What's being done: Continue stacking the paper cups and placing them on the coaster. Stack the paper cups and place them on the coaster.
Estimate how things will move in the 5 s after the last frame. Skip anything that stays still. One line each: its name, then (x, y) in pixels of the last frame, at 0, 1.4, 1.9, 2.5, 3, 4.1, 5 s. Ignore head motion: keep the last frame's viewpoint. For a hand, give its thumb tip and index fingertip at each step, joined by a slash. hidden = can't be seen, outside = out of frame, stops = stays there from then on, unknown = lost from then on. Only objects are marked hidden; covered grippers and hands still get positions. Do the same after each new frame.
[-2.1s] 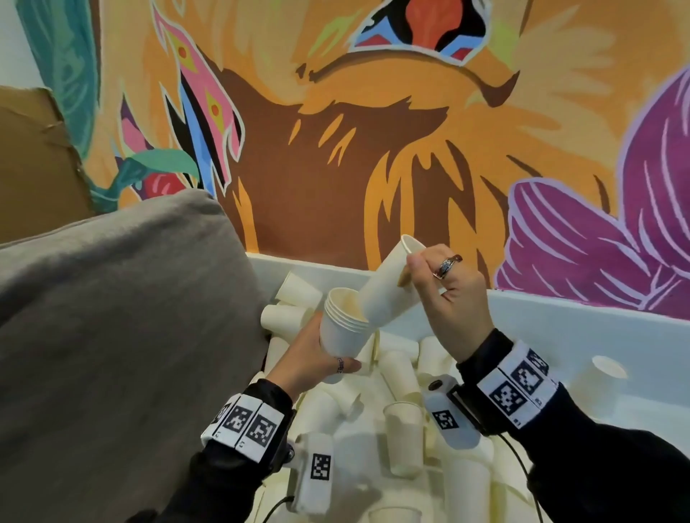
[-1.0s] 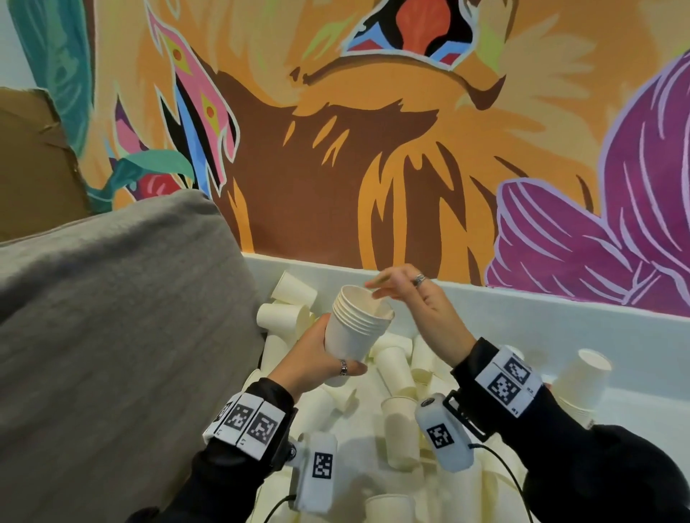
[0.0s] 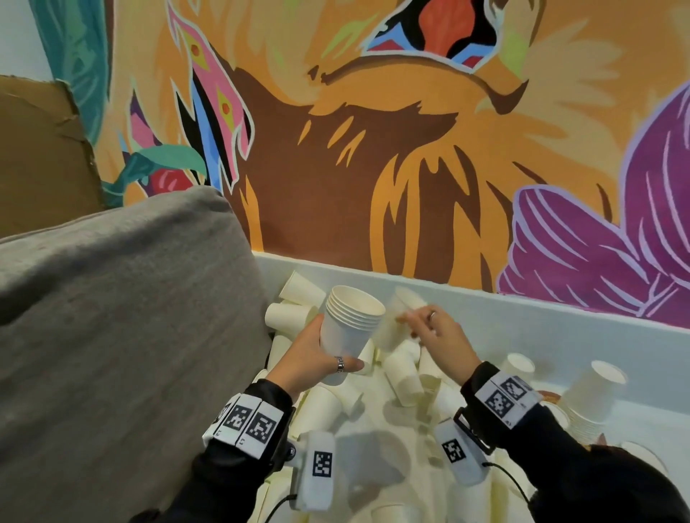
stack of white paper cups: (349, 322) (367, 343) (351, 341) (378, 358) (584, 382) (679, 457) (674, 457)
white paper cup: hidden (442, 443) (424, 391) (393, 325) hidden hidden hidden
left hand: (367, 363)/(352, 321) (383, 384)/(369, 340) (367, 385)/(356, 338) (393, 410)/(385, 352) (563, 424)/(537, 358) (684, 460)/(649, 407) (517, 393)/(507, 377)
right hand: (407, 310)/(401, 324) (442, 441)/(440, 418) (429, 376)/(422, 380) (419, 350)/(407, 350) (591, 384)/(568, 315) (655, 498)/(634, 432) (617, 404)/(599, 383)

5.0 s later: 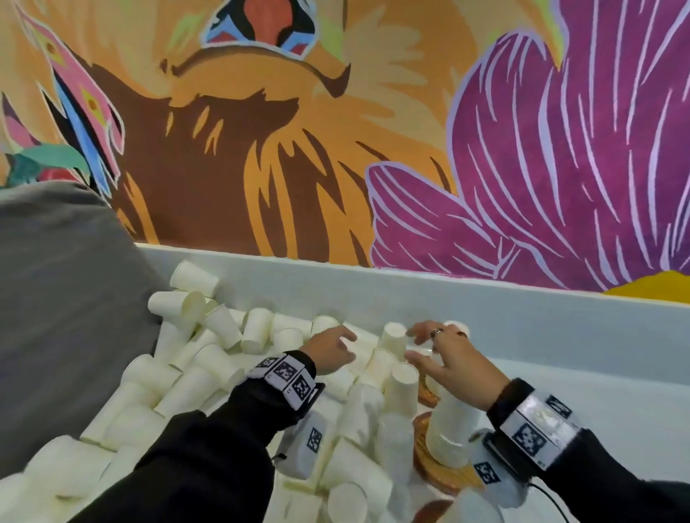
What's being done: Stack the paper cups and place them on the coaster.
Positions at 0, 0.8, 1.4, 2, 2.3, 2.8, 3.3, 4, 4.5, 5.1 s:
white paper cup: (336, 382) (333, 382) (301, 323) (290, 283) (292, 275) (294, 289) (303, 322) (279, 306) (278, 292) (287, 292)
white paper cup: hidden (357, 418) (340, 363) (325, 321) (326, 312) (308, 303) hidden hidden hidden hidden
white paper cup: hidden hidden hidden hidden hidden hidden (376, 374) (394, 391) (333, 277) hidden
left hand: (353, 352)/(354, 340) (311, 368)/(323, 364) (280, 314)/(286, 305) (269, 283)/(278, 280) (268, 275)/(281, 272) (311, 297)/(293, 254) (304, 311)/(299, 280) (272, 285)/(270, 265) (251, 270)/(255, 258) (273, 275)/(265, 260)
right hand: (405, 349)/(404, 334) (343, 394)/(359, 399) (321, 347)/(341, 331) (309, 320)/(325, 299) (312, 313)/(326, 285) (288, 312)/(309, 275) (334, 306)/(342, 296) (390, 381)/(395, 360) (367, 258)/(361, 257) (354, 283)/(351, 281)

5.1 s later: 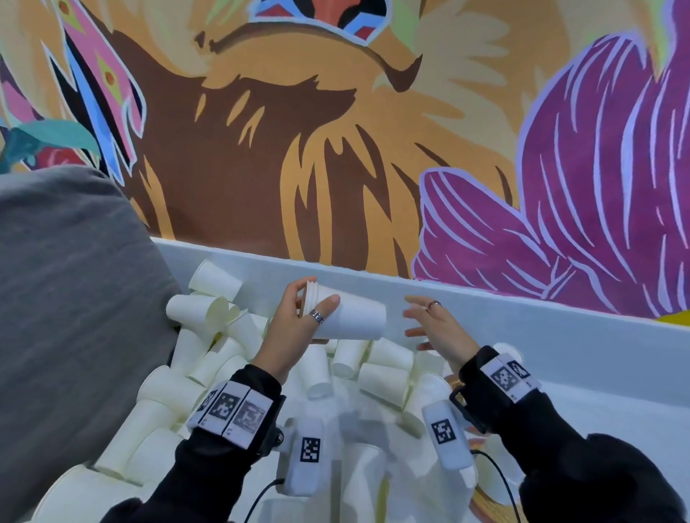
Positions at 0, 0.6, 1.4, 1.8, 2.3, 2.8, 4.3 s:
white paper cup: (347, 314) (328, 318) (324, 299) (327, 303) (334, 312) (318, 310) (317, 311)
white paper cup: (423, 403) (417, 406) (400, 329) (370, 320) hidden hidden hidden
white paper cup: (384, 384) (384, 384) (384, 384) (384, 384) (384, 384) (376, 379) (349, 318)
left hand: (332, 293)/(318, 273) (314, 297)/(301, 280) (308, 280)/(292, 259) (319, 284)/(303, 261) (328, 304)/(310, 276) (310, 301)/(290, 276) (325, 301)/(304, 271)
right hand: (411, 302)/(403, 298) (413, 384)/(420, 376) (387, 327)/(409, 305) (364, 350)/(368, 298) (377, 289)/(383, 285) (380, 373)/(383, 378) (337, 340)/(345, 274)

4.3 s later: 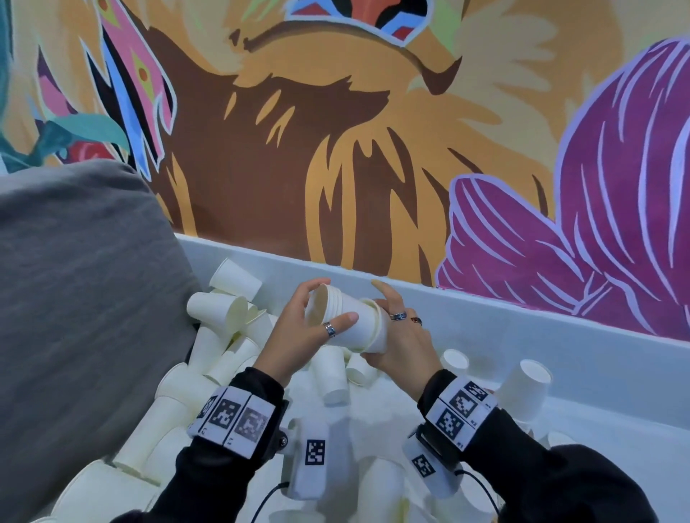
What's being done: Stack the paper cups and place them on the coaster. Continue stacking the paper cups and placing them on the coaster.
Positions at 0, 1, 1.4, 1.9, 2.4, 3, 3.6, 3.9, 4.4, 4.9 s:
white paper cup: (343, 318) (276, 307) (268, 314) (264, 305) (338, 316) (515, 364) (648, 489) outside outside hidden
white paper cup: (331, 377) (328, 367) (321, 370) (332, 338) (416, 340) hidden hidden hidden hidden hidden
left hand: (353, 309)/(331, 276) (278, 306)/(251, 276) (267, 314)/(243, 282) (264, 305)/(237, 274) (336, 300)/(311, 267) (485, 332)/(463, 304) outside/(609, 467) outside outside (398, 486)/(383, 441)
right hand: (360, 349)/(371, 281) (321, 383)/(334, 344) (314, 392)/(320, 343) (335, 364)/(332, 305) (424, 375)/(413, 312) (556, 396)/(559, 316) (689, 511)/(669, 423) outside/(649, 497) outside outside/(467, 487)

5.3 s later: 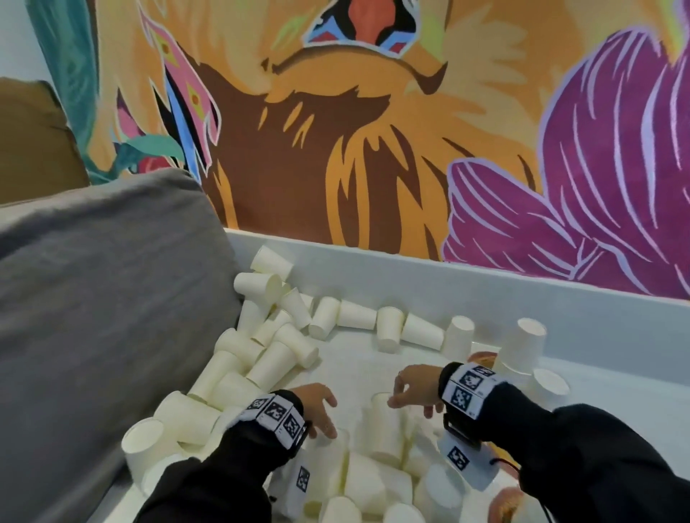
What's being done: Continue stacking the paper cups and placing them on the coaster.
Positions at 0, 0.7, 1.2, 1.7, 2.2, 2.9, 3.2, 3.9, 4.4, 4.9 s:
white paper cup: (327, 466) (324, 455) (317, 361) (299, 297) (201, 302) (138, 305) (147, 293) (188, 276) (166, 283) (141, 281)
white paper cup: (386, 429) (382, 415) (401, 343) (333, 325) (244, 316) hidden hidden hidden hidden hidden
white paper cup: hidden hidden hidden hidden hidden (217, 448) (226, 438) (267, 290) (210, 283) hidden
left hand: (336, 433)/(334, 405) (329, 429)/(334, 413) (306, 333)/(313, 329) (279, 289)/(281, 291) (240, 289)/(212, 276) (124, 290)/(133, 283) (140, 277)/(142, 276) (181, 263)/(188, 253) (196, 285)/(186, 260) (156, 284)/(142, 261)
right hand: (386, 400)/(400, 398) (376, 390)/(379, 390) (375, 341)/(392, 299) (322, 347)/(324, 287) (231, 344)/(225, 275) (230, 411)/(239, 408) (243, 413)/(235, 414) (258, 316)/(262, 269) (206, 315)/(200, 259) (231, 391)/(226, 363)

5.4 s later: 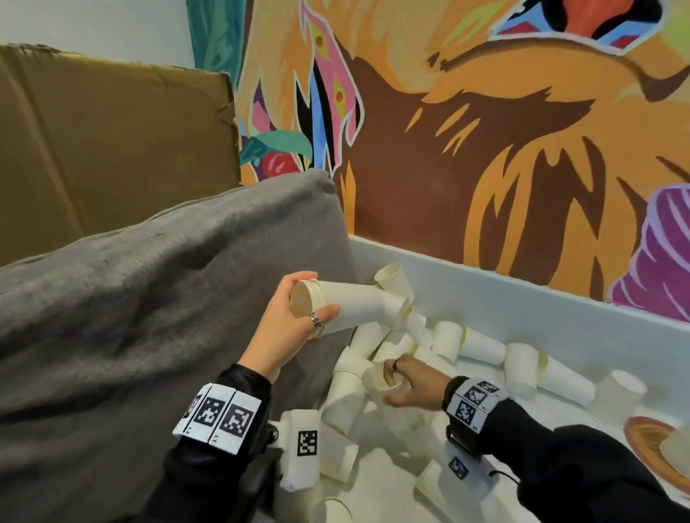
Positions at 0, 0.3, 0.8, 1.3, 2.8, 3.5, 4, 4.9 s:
white paper cup: (337, 305) (364, 312) (366, 310) (358, 302) (349, 296) (311, 280) (295, 281) (384, 272)
white paper cup: (390, 396) (422, 328) (419, 316) hidden hidden hidden hidden hidden
white paper cup: hidden hidden hidden hidden (295, 485) (295, 485) (305, 474) (459, 284)
left hand: (334, 305)/(318, 273) (362, 309)/(347, 278) (370, 311)/(356, 278) (356, 302)/(340, 271) (350, 296)/(334, 263) (314, 288)/(289, 248) (297, 289)/(270, 246) (395, 274)/(378, 241)
right hand: (384, 400)/(387, 383) (411, 359)/(412, 316) (404, 342)/(412, 286) (402, 296)/(417, 289) (393, 345)/(409, 288) (345, 367)/(346, 348) (319, 473)/(303, 434) (485, 286)/(476, 264)

